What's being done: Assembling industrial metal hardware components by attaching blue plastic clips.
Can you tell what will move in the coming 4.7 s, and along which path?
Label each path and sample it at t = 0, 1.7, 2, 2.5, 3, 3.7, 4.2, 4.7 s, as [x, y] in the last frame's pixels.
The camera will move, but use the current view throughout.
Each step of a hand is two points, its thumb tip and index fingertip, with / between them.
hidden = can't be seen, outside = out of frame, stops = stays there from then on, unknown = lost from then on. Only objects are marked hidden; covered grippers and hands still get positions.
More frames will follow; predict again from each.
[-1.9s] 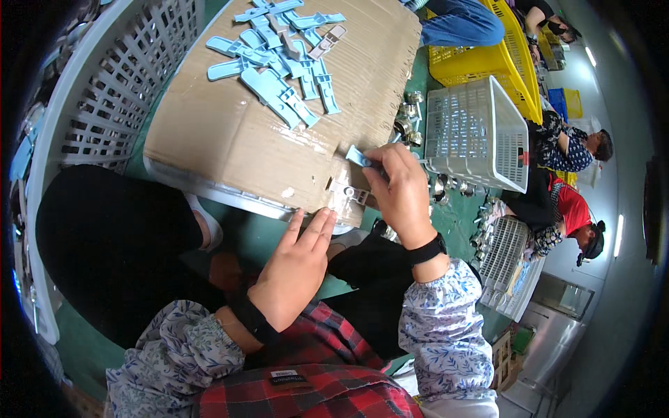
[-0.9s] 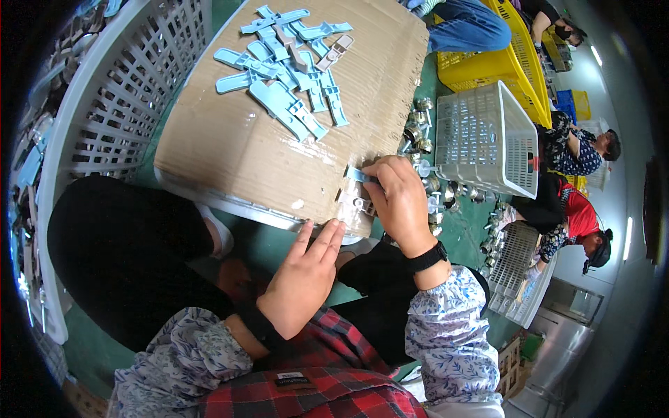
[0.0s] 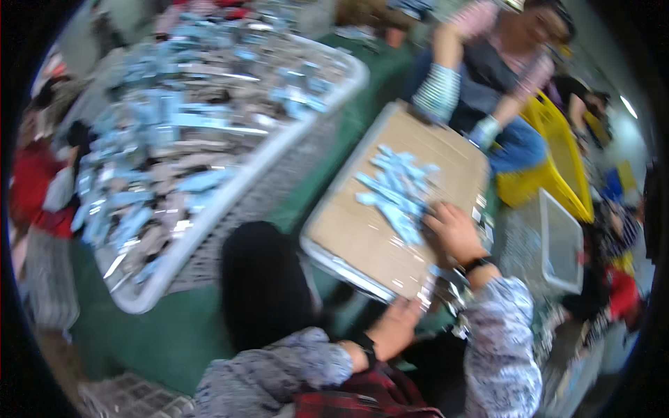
light blue plastic clip: hidden [474, 259] [456, 252] [454, 255] [451, 257] hidden hidden hidden
left hand: [407, 326]/[416, 306] [418, 323]/[426, 306] [399, 337]/[395, 330] [401, 340]/[402, 330] [402, 342]/[400, 333] [421, 331]/[425, 313] [421, 323]/[429, 308] [429, 321]/[438, 304]
right hand: [436, 230]/[429, 219] [473, 267]/[474, 257] [456, 262]/[458, 253] [454, 265]/[456, 259] [453, 269]/[455, 262] [461, 264]/[464, 259] [447, 199]/[447, 189] [476, 213]/[483, 197]

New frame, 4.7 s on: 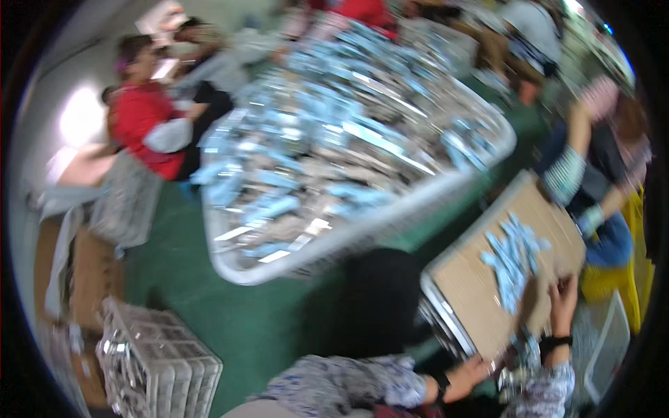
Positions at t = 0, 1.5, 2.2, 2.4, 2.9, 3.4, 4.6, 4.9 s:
light blue plastic clip: [501, 288] [501, 288] [501, 288] [501, 288] [501, 288] [501, 288] [529, 291] [540, 293]
left hand: [477, 373]/[490, 360] [452, 385]/[451, 378] unknown
right hand: [550, 282]/[560, 268] [535, 313]/[540, 308] [526, 317]/[532, 311] [526, 317]/[532, 311] [524, 316]/[530, 311] [515, 307]/[515, 299] [529, 304]/[533, 293] [539, 302]/[542, 296]

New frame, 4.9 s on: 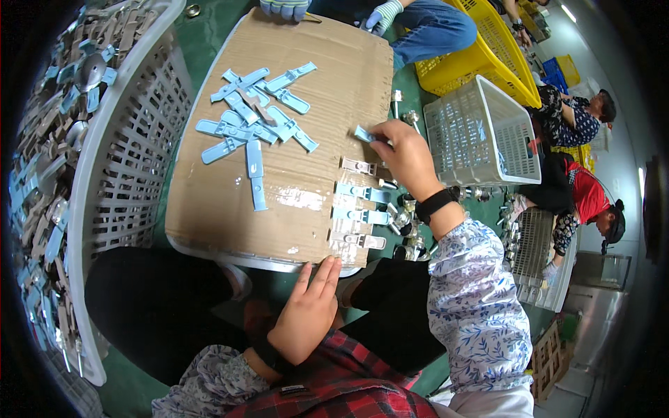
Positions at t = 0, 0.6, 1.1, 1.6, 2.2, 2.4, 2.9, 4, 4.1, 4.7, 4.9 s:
light blue plastic clip: [294, 130] [294, 130] [294, 130] [294, 130] [294, 130] [294, 130] [294, 130] [377, 113] [371, 114] [359, 120] [358, 120]
left hand: [329, 305]/[322, 299] [332, 306]/[324, 298] [330, 306]/[323, 298] [334, 299]/[330, 286] [333, 299]/[331, 281] [333, 301]/[331, 286] [333, 298]/[331, 284] [330, 303]/[324, 297] stops
right hand: [375, 145]/[375, 136] [368, 147]/[368, 141] [365, 149]/[364, 141] [383, 148]/[379, 137] [369, 195]/[366, 184] [370, 194]/[365, 183] [355, 184]/[354, 174] [380, 118]/[382, 108] [376, 120]/[380, 114] [365, 125]/[369, 119] [364, 125]/[368, 119]

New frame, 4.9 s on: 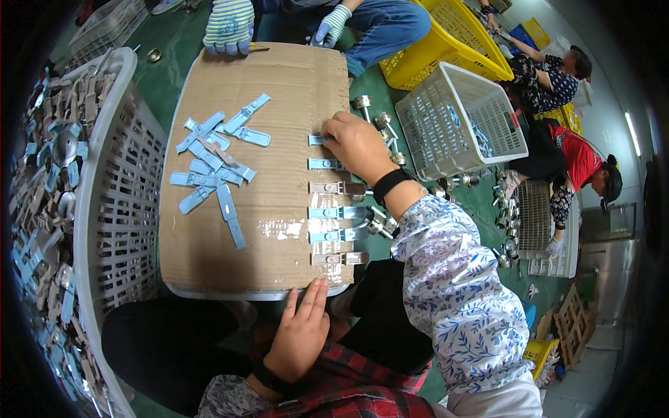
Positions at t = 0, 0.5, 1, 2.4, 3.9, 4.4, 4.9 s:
light blue plastic clip: [320, 140] [319, 141] [335, 141] stops
metal cylinder with shaft: hidden hidden hidden [431, 306] [317, 245] stops
left hand: [324, 322]/[320, 315] [321, 323]/[318, 315] [299, 330]/[304, 310] [298, 313]/[297, 295] [329, 315]/[329, 302] [326, 312]/[331, 295] [329, 320]/[333, 302]
right hand: [328, 144]/[330, 136] [324, 141]/[324, 137] [447, 128]/[434, 111] [444, 307]/[432, 300] [330, 264]/[321, 225] [334, 263]/[318, 230] [321, 255]/[320, 229]

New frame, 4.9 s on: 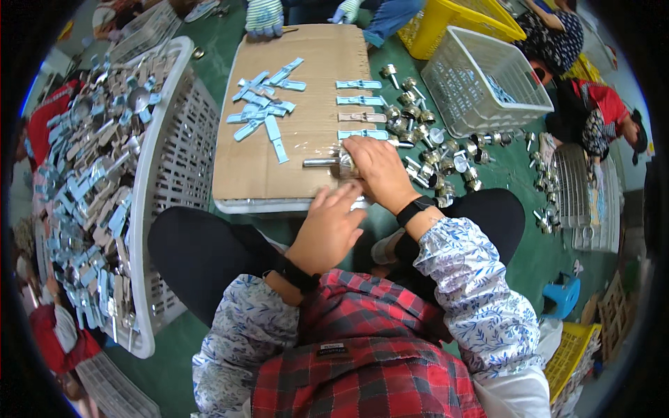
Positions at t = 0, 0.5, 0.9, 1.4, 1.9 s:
metal cylinder with shaft: [346, 162] [350, 156] [354, 148] [356, 133] [355, 137]
left hand: [358, 230]/[362, 211] [336, 178]/[333, 137] [350, 169]/[342, 130] [347, 152]/[339, 129] [350, 144]/[345, 127]
right hand: [352, 173]/[347, 142] [354, 174]/[350, 135] [353, 163]/[347, 129] [350, 146]/[360, 124] [363, 158]/[347, 120]

